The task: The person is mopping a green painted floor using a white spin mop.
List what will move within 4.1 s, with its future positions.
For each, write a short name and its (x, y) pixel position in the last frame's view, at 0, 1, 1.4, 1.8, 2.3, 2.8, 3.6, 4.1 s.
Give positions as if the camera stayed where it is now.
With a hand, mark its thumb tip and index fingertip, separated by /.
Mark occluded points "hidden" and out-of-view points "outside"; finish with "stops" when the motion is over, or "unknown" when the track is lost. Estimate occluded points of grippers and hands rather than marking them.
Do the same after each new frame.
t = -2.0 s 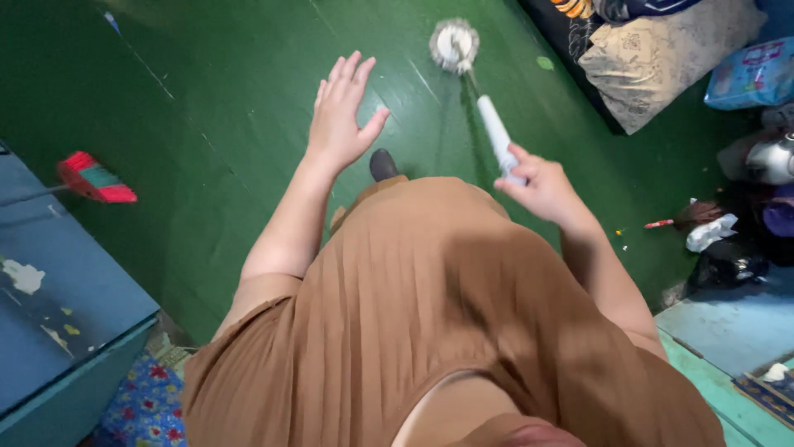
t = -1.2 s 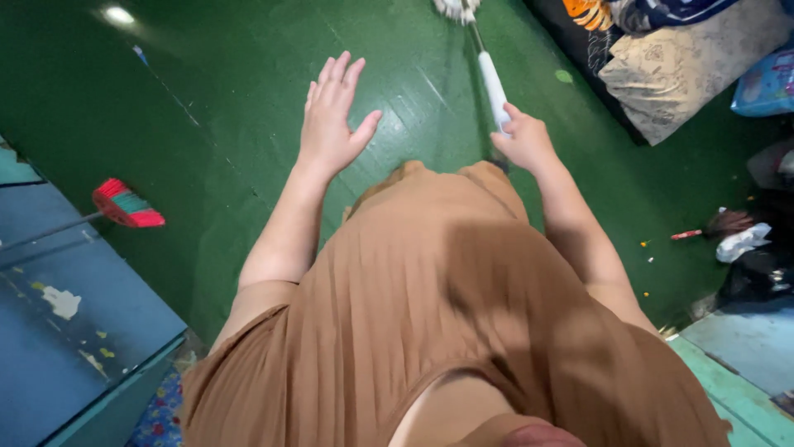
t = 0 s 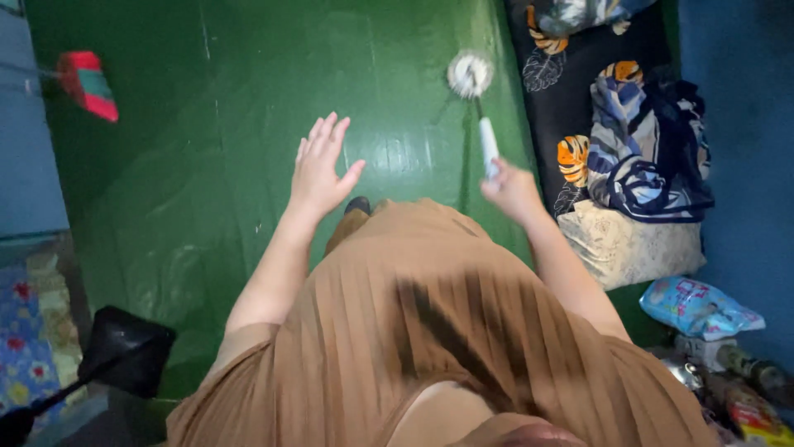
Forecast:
white spin mop: (481, 115) (446, 82) (405, 122) (406, 109) (413, 89) (394, 129) (416, 117) (411, 138)
left hand: (362, 165)/(347, 120) (311, 161)/(295, 112) (304, 155)/(295, 109) (292, 150)/(286, 102) (303, 154)/(299, 107) (315, 161)/(312, 112) (321, 171)/(313, 127) (317, 173)/(306, 131)
right hand: (483, 188)/(491, 168) (437, 158)/(445, 159) (403, 196)/(419, 196) (403, 193)/(410, 175) (401, 176)/(412, 156) (384, 203)/(399, 202) (410, 199)/(421, 194) (412, 205)/(423, 196)

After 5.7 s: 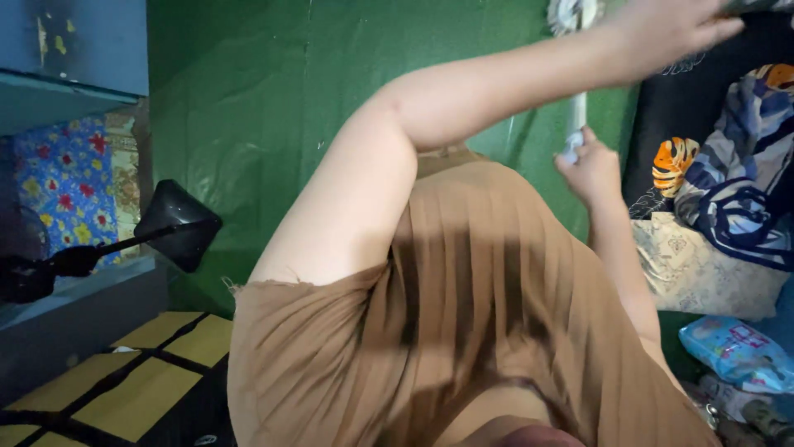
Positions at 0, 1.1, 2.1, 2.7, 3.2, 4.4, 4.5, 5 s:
white spin mop: (578, 94) (609, 63) (513, 72) (357, 80) (438, 43) outside outside outside
right hand: (556, 158)/(575, 152) (562, 151)/(576, 145) (519, 184)/(527, 180) (424, 172)/(434, 163) (436, 155)/(452, 154) (514, 110)/(533, 104) (539, 111)/(559, 102) (594, 70)/(617, 62)

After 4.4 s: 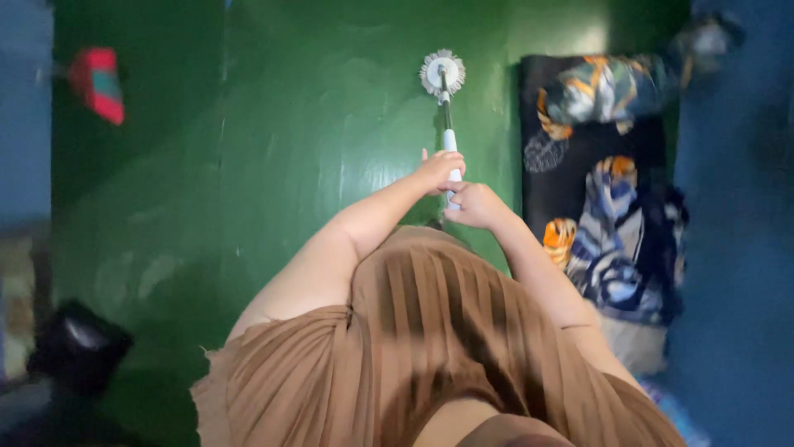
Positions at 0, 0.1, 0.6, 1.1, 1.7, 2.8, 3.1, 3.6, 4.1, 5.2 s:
white spin mop: (448, 128) (451, 131) (477, 104) (437, 87) (456, 97) (562, 290) (580, 316) (567, 183) (573, 239) (518, 156)
left hand: (466, 177)/(464, 170) (477, 185)/(471, 173) (499, 155)/(502, 144) (467, 145)/(470, 134) (459, 167)/(463, 152) (552, 340)/(566, 340) (572, 376)/(590, 374) (537, 236)/(562, 224) (560, 293)/(575, 293) (500, 205)/(517, 189)
right hand: (445, 215)/(460, 210) (463, 216)/(478, 209) (499, 186)/(516, 181) (459, 172)/(481, 173) (444, 187)/(451, 187) (582, 391)/(594, 400) (603, 430)/outside (554, 268)/(561, 278) (587, 341)/(593, 350) (522, 237)/(526, 243)

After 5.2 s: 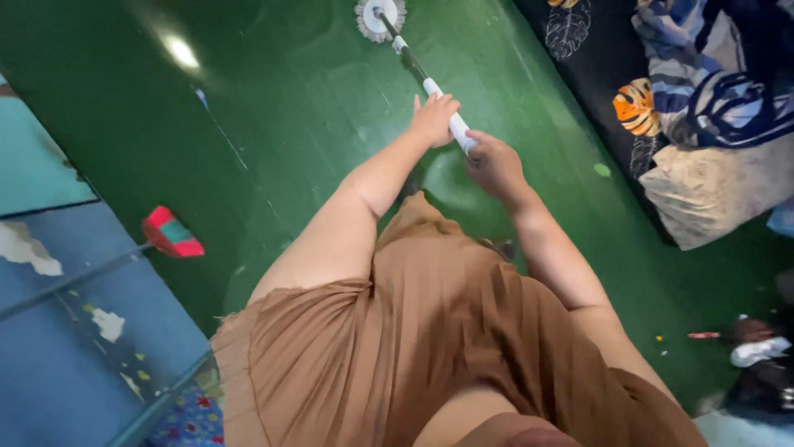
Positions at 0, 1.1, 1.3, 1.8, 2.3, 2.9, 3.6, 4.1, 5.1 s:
white spin mop: (427, 81) (483, 155) (448, 105) (459, 128) (540, 237) (420, 129) (498, 224) (468, 198) (466, 235)
left hand: (450, 135)/(458, 108) (519, 208)/(519, 197) (474, 183)/(484, 145) (486, 189)/(503, 164) (595, 292)/(615, 280) (453, 177)/(461, 167) (547, 275)/(561, 270) (512, 239)/(526, 231) (524, 291)/(535, 279)
right hand: (470, 163)/(477, 167) (538, 253)/(552, 252) (488, 191)/(502, 196) (504, 212)/(517, 212) (641, 332)/(683, 355) (457, 215)/(472, 221) (582, 311)/(608, 337) (538, 276)/(563, 296) (570, 343)/(586, 340)

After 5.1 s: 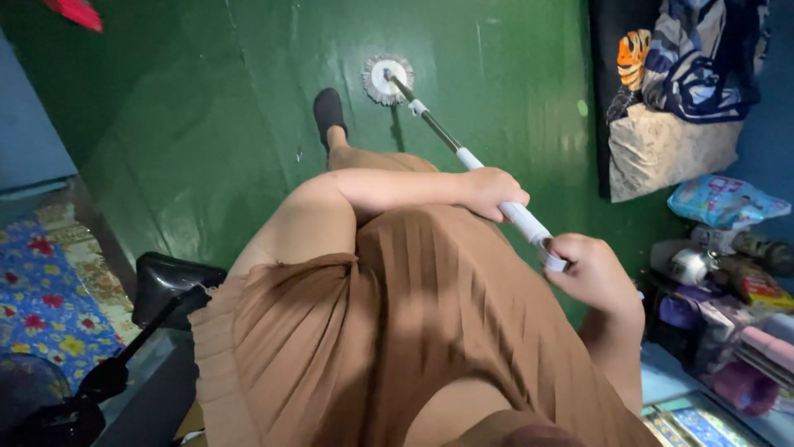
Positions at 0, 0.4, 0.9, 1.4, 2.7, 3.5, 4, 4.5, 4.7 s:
white spin mop: (460, 150) (423, 108) (405, 32) (492, 152) (555, 172) outside (563, 151) (570, 149) (566, 99)
left hand: (501, 217)/(513, 207) (459, 171)/(464, 162) (437, 100)/(449, 84) (517, 227)/(538, 221) (564, 240)/(587, 236) (504, 74)/(523, 52) (580, 229)/(590, 223) (581, 221)/(597, 215) (577, 173)/(592, 169)
right hand: (540, 267)/(555, 265) (475, 219)/(493, 218) (451, 144)/(454, 145) (538, 273)/(557, 278) (593, 295)/(611, 301) (524, 115)/(528, 114) (606, 273)/(623, 281) (601, 269)/(637, 279) (592, 224)/(622, 226)

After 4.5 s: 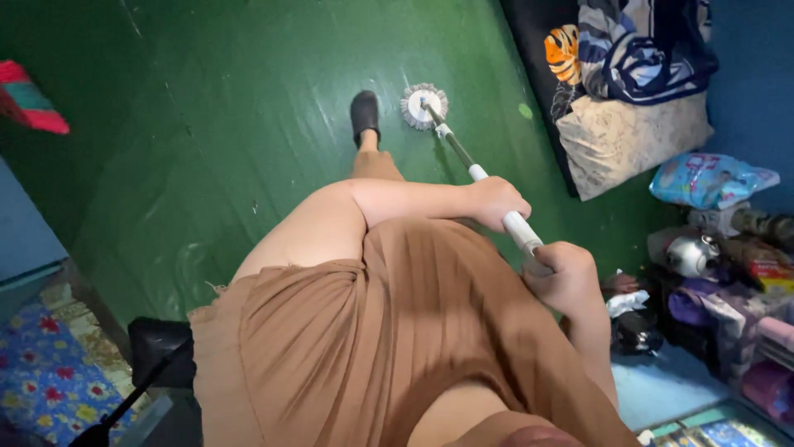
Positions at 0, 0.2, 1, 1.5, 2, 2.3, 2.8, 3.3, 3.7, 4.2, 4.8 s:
white spin mop: (473, 166) (460, 124) (509, 136) (499, 119) (473, 6) (532, 96) (553, 146) (441, 25) (429, 146) (371, 66) (369, 102)
left hand: (505, 228)/(517, 220) (492, 186)/(504, 179) (538, 206)/(558, 200) (529, 181)/(544, 168) (484, 95)/(506, 51) (563, 159)/(585, 152) (587, 208)/(610, 200) (470, 81)/(477, 69) (475, 183)/(467, 179) (405, 115)/(408, 98) (404, 166)/(409, 158)
right hand: (519, 270)/(549, 274) (507, 230)/(531, 226) (553, 247)/(577, 251) (537, 209)/(555, 225) (503, 85)/(510, 93) (587, 186)/(601, 199) (631, 238)/(657, 266) (482, 99)/(496, 112) (460, 232)/(505, 223) (411, 138)/(418, 143) (391, 202)/(406, 193)

